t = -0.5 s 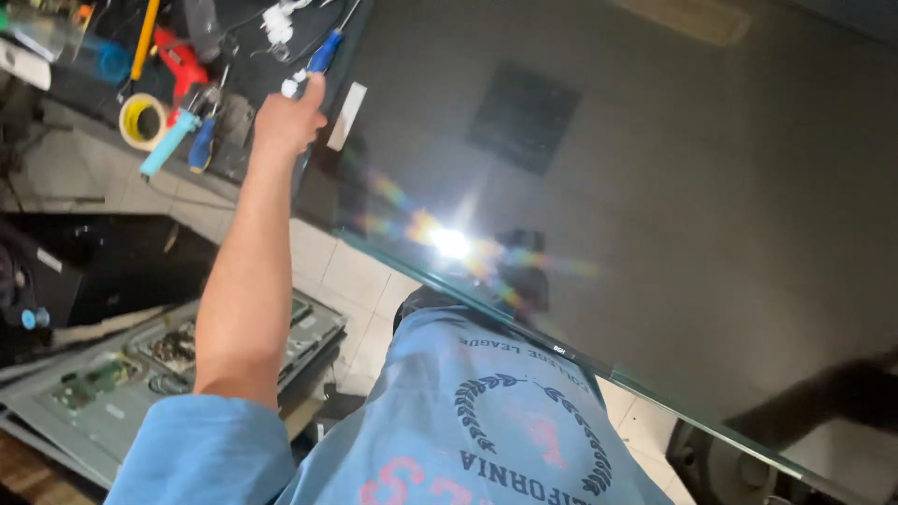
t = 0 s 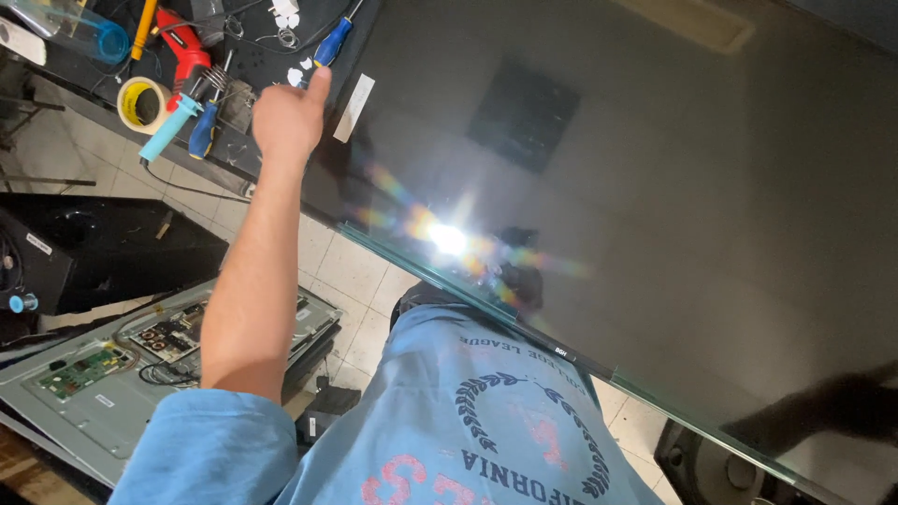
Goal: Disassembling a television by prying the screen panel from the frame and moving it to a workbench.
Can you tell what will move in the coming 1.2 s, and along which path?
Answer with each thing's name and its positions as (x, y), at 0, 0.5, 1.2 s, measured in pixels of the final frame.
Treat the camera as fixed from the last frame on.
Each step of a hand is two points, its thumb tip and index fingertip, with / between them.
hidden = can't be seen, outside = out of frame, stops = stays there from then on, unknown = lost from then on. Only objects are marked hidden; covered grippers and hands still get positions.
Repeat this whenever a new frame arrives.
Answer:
left hand: (322, 71)/(316, 120) (266, 237)/(272, 250) (308, 273)/(311, 272)

